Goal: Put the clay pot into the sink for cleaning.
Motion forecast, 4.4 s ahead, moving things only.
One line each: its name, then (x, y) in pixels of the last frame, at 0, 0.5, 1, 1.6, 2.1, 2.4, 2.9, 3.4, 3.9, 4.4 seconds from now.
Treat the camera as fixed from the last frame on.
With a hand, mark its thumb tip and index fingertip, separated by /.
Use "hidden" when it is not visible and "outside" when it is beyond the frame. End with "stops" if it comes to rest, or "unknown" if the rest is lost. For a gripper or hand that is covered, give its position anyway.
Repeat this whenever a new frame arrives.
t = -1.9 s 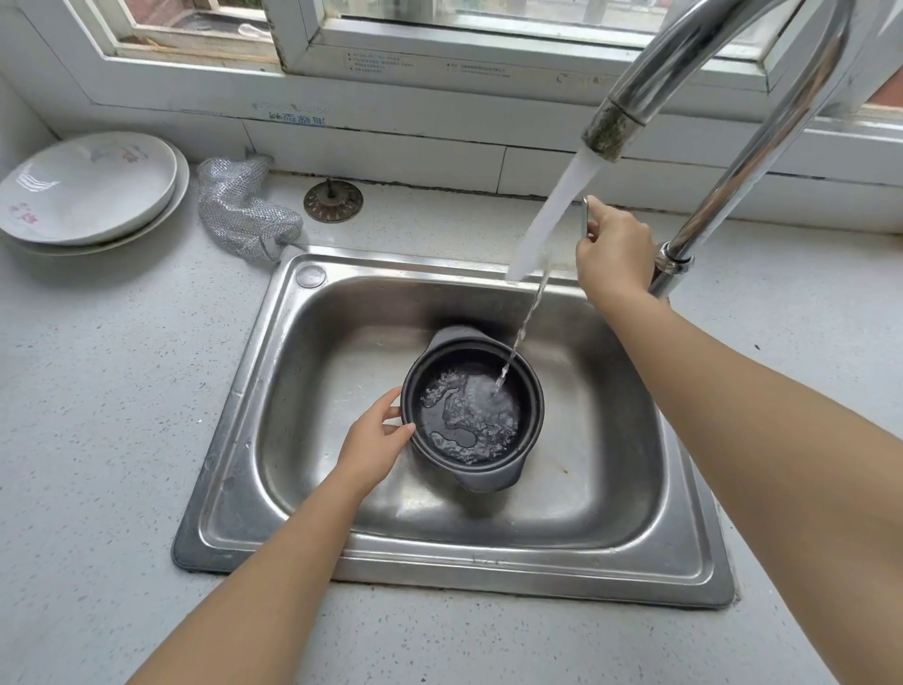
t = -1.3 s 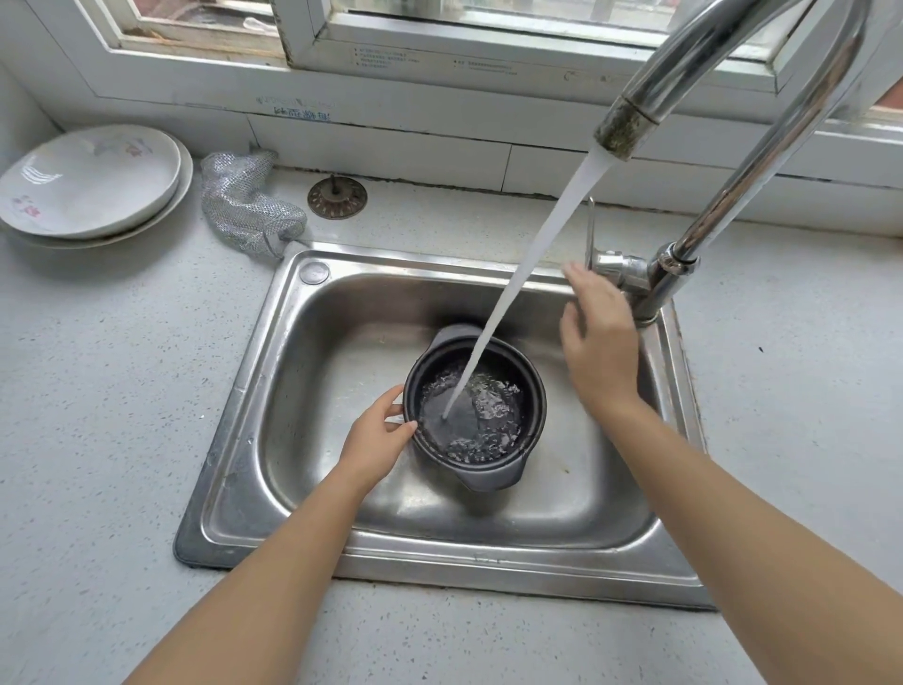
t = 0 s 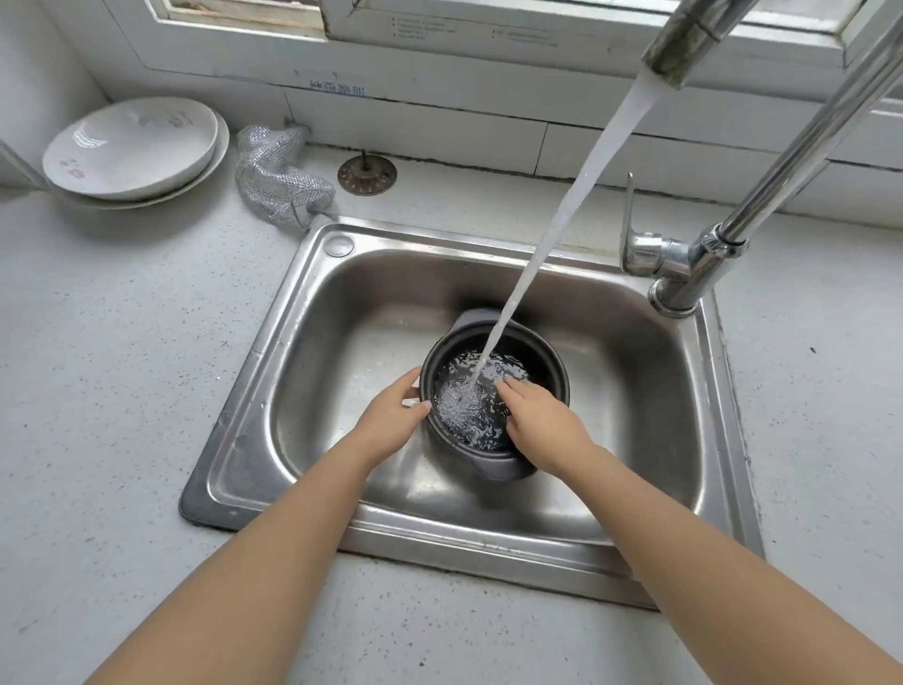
right hand: (512, 411)/(497, 379) (458, 426)/(440, 398) (462, 400)/(460, 362) (488, 396)/(485, 355) (487, 436)/(471, 409) (453, 419)/(441, 397) (507, 404)/(505, 362) (511, 435)/(511, 442) (465, 443)/(468, 456) (510, 425)/(526, 443)

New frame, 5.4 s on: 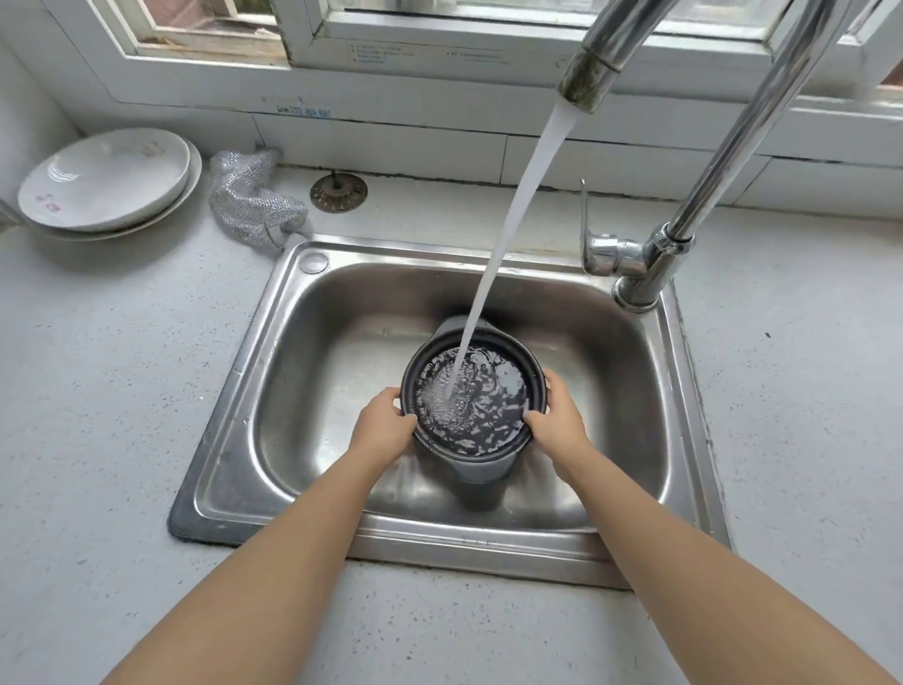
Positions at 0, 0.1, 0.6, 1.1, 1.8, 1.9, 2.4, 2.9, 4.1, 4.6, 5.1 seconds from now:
black clay pot: (473, 398) (473, 399) (472, 406) (459, 411) (440, 390) (440, 386) (445, 374) (448, 360) (448, 363) (453, 355) (459, 376)
left hand: (410, 419)/(411, 399) (406, 421)/(410, 406) (408, 437)/(417, 426) (395, 414)/(401, 421) (374, 359)/(371, 380) (376, 358)/(374, 379) (380, 362)/(375, 364) (382, 351)/(372, 352) (388, 331)/(411, 352) (398, 319)/(409, 318) (428, 311)/(440, 321)
right hand: (529, 417)/(527, 371) (535, 412)/(529, 364) (541, 403)/(517, 365) (529, 418)/(506, 396) (492, 431)/(485, 396) (493, 428)/(489, 389) (500, 412)/(499, 366) (499, 387)/(500, 337) (505, 390)/(501, 343) (479, 423)/(486, 351) (491, 362)/(459, 308)

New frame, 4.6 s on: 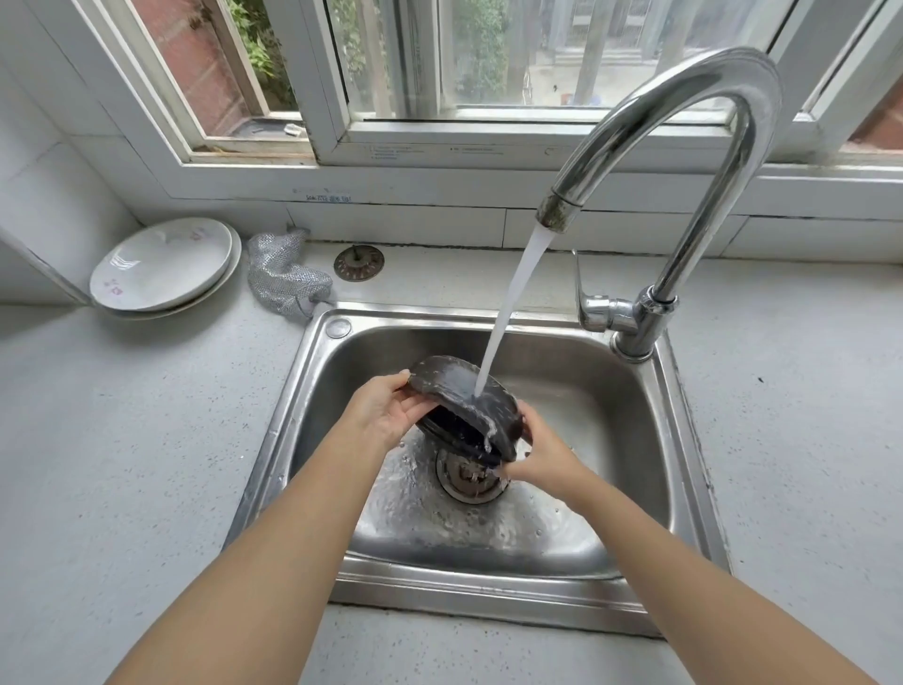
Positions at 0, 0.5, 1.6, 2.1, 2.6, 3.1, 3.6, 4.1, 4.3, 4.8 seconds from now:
black clay pot: (466, 410) (471, 431) (425, 414) (420, 416) (434, 422) (441, 418) (439, 409) (438, 413) (435, 416) (431, 421)
left hand: (414, 379)/(424, 378) (441, 371)/(453, 381) (432, 347)/(452, 365) (423, 351)/(441, 377) (404, 358)/(418, 375) (390, 365)/(408, 378) (384, 373)/(395, 371) (384, 367)/(391, 375) (378, 372)/(387, 380) (378, 377)/(392, 384)
right hand: (492, 473)/(495, 403) (499, 418)/(468, 369) (466, 380)/(451, 358) (465, 379)/(457, 362) (476, 406)/(471, 379) (475, 417)/(463, 394) (482, 405)/(462, 386) (476, 404)/(458, 383) (477, 409)/(471, 393) (463, 404)/(456, 384)

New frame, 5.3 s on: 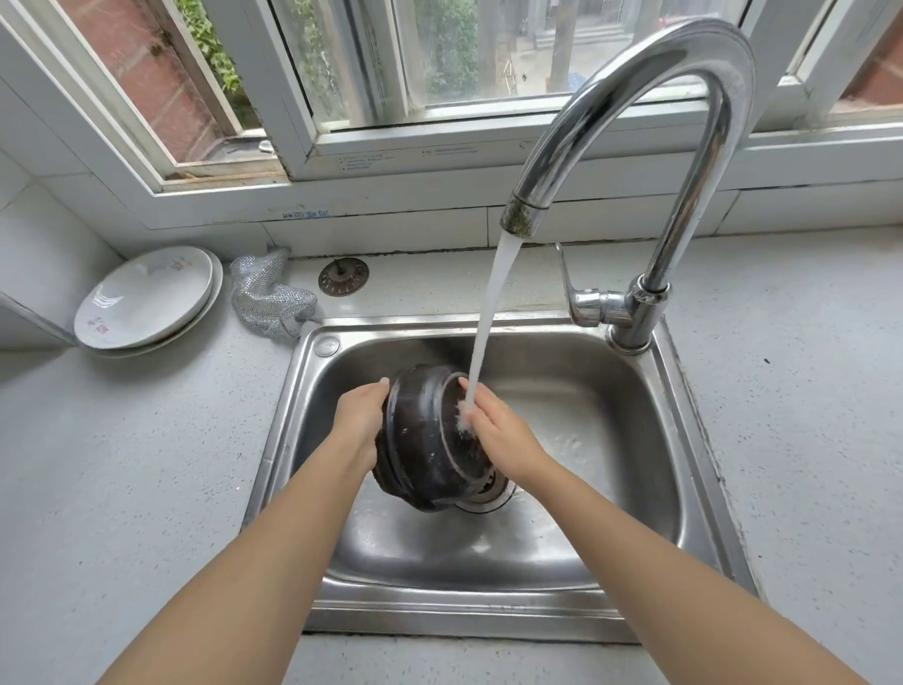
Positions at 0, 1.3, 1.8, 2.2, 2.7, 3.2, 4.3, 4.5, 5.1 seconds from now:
black clay pot: (435, 436) (457, 455) (453, 447) (467, 443) (470, 431) (474, 414) (468, 440) (472, 450) (484, 438)
left hand: (391, 382)/(394, 396) (482, 425)/(481, 429) (403, 429)/(400, 424) (417, 477)/(417, 473) (422, 466)/(428, 469) (423, 459)/(417, 446) (408, 418)/(416, 398) (415, 431)/(425, 407) (423, 449)/(427, 436)
right hand: (461, 398)/(449, 378) (486, 393)/(488, 409) (498, 435)/(489, 414) (515, 448)/(502, 414) (525, 441)/(506, 373) (537, 439)/(523, 361) (530, 449)/(522, 426) (530, 455)/(519, 440) (543, 440)/(530, 430)

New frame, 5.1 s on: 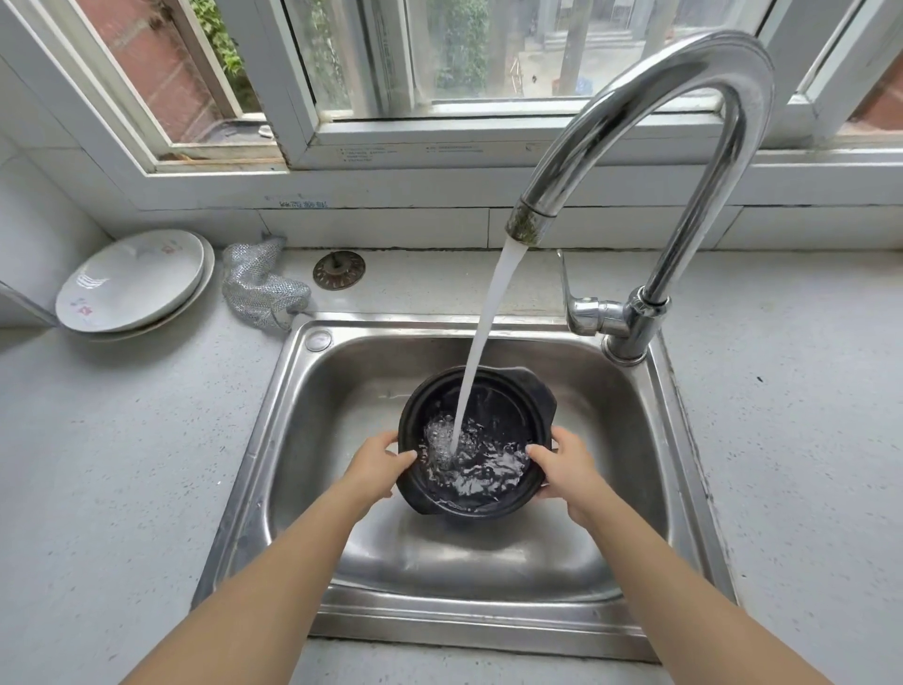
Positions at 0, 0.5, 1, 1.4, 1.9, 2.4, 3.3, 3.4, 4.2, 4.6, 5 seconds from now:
black clay pot: (474, 442) (471, 439) (461, 424) (456, 432) (455, 432) (449, 477) (462, 483) stops
left hand: (412, 450)/(416, 438) (401, 446)/(408, 438) (384, 421)/(393, 425) (382, 415)/(396, 416) (373, 446)/(401, 405) (389, 441)/(389, 443) (405, 443)/(406, 445) (405, 442)/(401, 439) (396, 472)/(400, 439) stops
right hand: (533, 448)/(521, 436) (526, 452)/(525, 408) (514, 441)/(506, 407) (518, 450)/(488, 420) (521, 453)/(509, 397) (509, 480)/(502, 458) (522, 469)/(527, 454) (523, 468)/(527, 450) (560, 338)/(549, 302) (557, 308)/(538, 262) (557, 333)/(552, 282)

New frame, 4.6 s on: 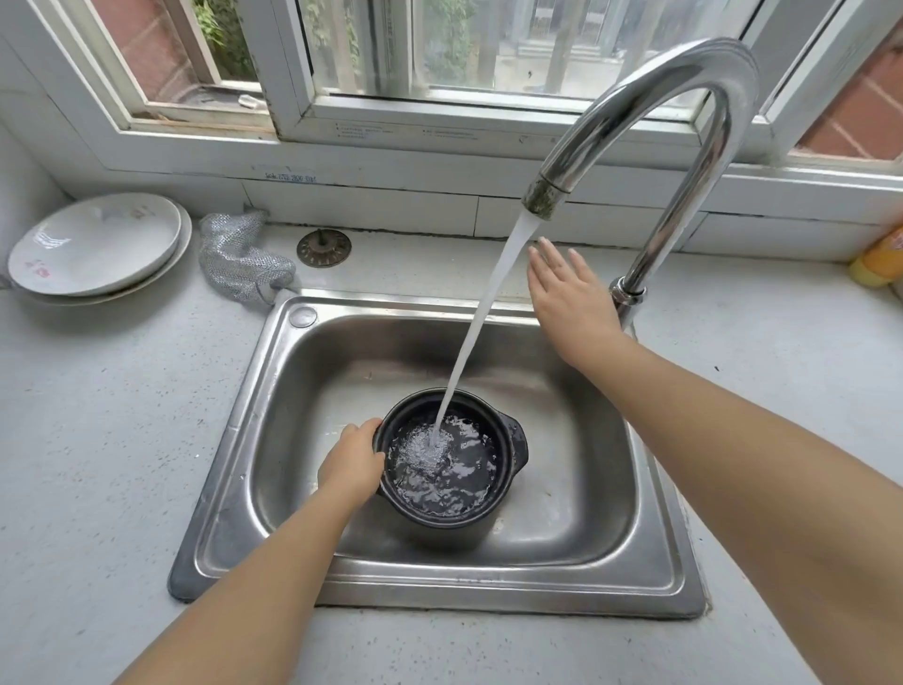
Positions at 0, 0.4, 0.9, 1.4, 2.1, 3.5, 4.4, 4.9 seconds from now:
black clay pot: (446, 458) (446, 458) (446, 457) (444, 458) (443, 461) (449, 419) (453, 401) (455, 405)
left hand: (377, 450)/(386, 424) (374, 448)/(385, 423) (375, 448)/(382, 417) (377, 448)/(369, 439) (378, 459)/(370, 455) (380, 424)/(367, 431) (377, 433)/(347, 448) (378, 443)/(347, 460)
right hand: (544, 293)/(528, 249) (542, 317)/(539, 270) (517, 352)/(511, 307) (497, 462)/(512, 427) (498, 458)/(500, 438) (516, 447)/(506, 417) (531, 425)/(530, 371) (537, 429)/(532, 374)

